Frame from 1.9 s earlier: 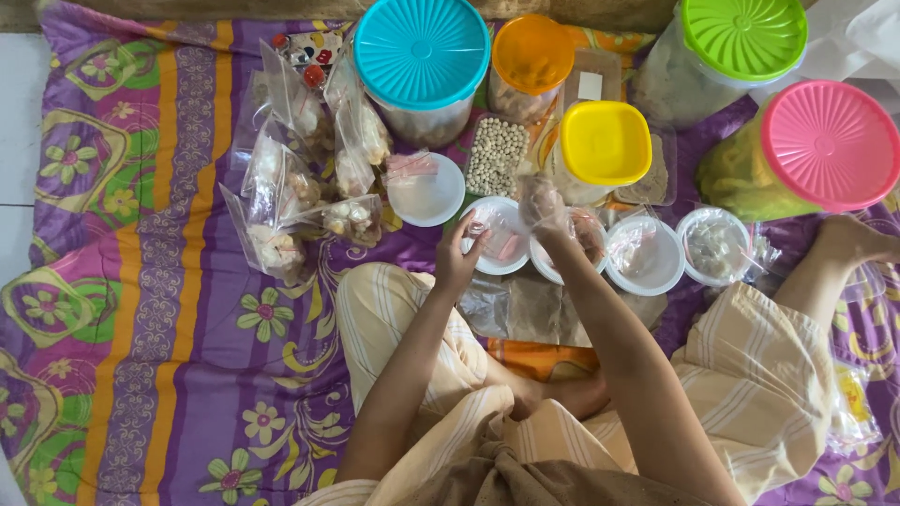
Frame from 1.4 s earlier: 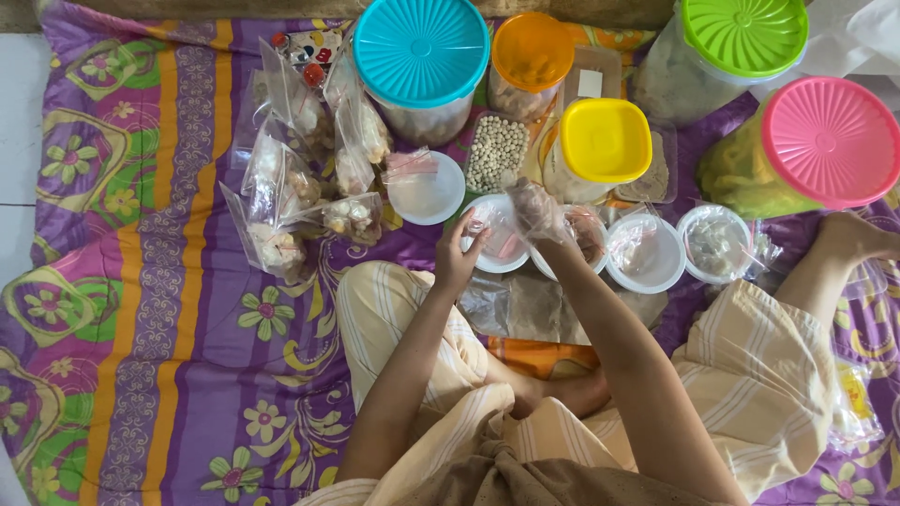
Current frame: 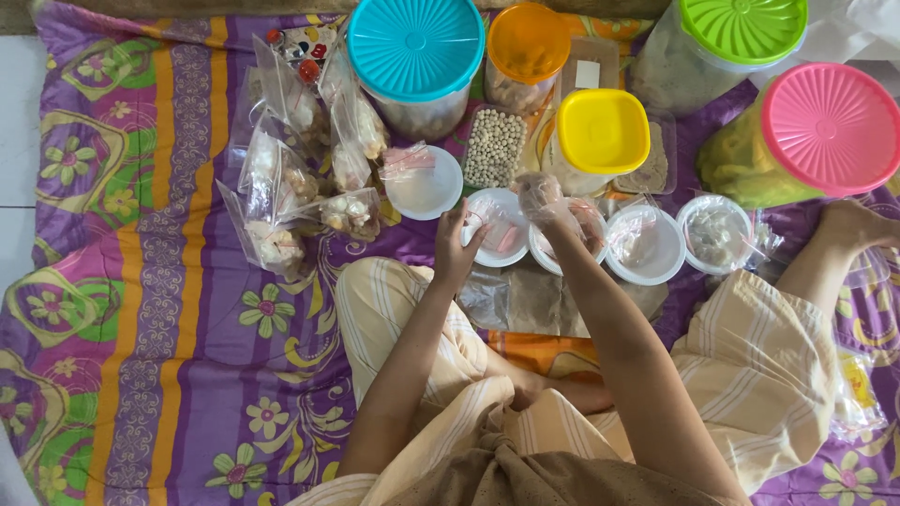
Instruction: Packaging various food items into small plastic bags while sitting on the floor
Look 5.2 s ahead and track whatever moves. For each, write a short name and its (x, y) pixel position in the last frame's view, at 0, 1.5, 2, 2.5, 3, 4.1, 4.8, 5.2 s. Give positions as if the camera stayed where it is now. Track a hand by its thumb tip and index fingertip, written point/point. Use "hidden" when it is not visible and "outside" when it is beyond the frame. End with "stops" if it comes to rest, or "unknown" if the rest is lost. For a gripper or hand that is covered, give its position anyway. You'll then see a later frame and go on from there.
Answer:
small clear plastic bag with white contents: (471, 228) (505, 226) (549, 233) (570, 237) (556, 242) (461, 229) stops
left hand: (488, 228)/(466, 198) (522, 232)/(512, 203) (555, 244)/(545, 212) (584, 246)/(569, 213) (568, 243)/(558, 211) (479, 218)/(459, 202) (482, 219)/(460, 201) (487, 222)/(464, 201)
right hand: (525, 160)/(522, 162) (594, 235)/(581, 222) (608, 239)/(599, 240) (615, 240)/(613, 228) (586, 235)/(583, 227) (531, 178)/(529, 172) (533, 160)/(527, 160) (528, 165)/(525, 169)

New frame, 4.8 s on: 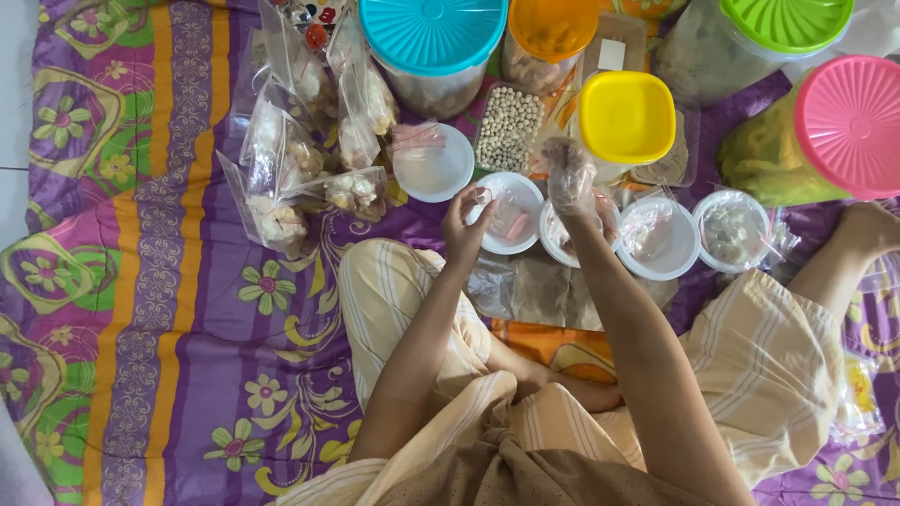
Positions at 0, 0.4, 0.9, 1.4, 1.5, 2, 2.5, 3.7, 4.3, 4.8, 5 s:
small clear plastic bag with white contents: (477, 208) (480, 210) (484, 211) (485, 212) (485, 212) (488, 213) stops
left hand: (497, 204)/(475, 184) (502, 208)/(479, 185) (506, 210)/(483, 185) (509, 212)/(487, 186) (509, 213)/(486, 187) (511, 213)/(487, 187) (509, 213)/(489, 186) (507, 217)/(486, 191) stops
right hand: (555, 145)/(548, 144) (549, 149)/(544, 153) (562, 147)/(558, 147) (564, 155)/(557, 156) (561, 154)/(555, 155) (559, 155)/(551, 154) (592, 171)/(582, 168) (515, 203)/(508, 196) (512, 191)/(506, 182) (525, 187)/(520, 175) (533, 183)/(527, 170)

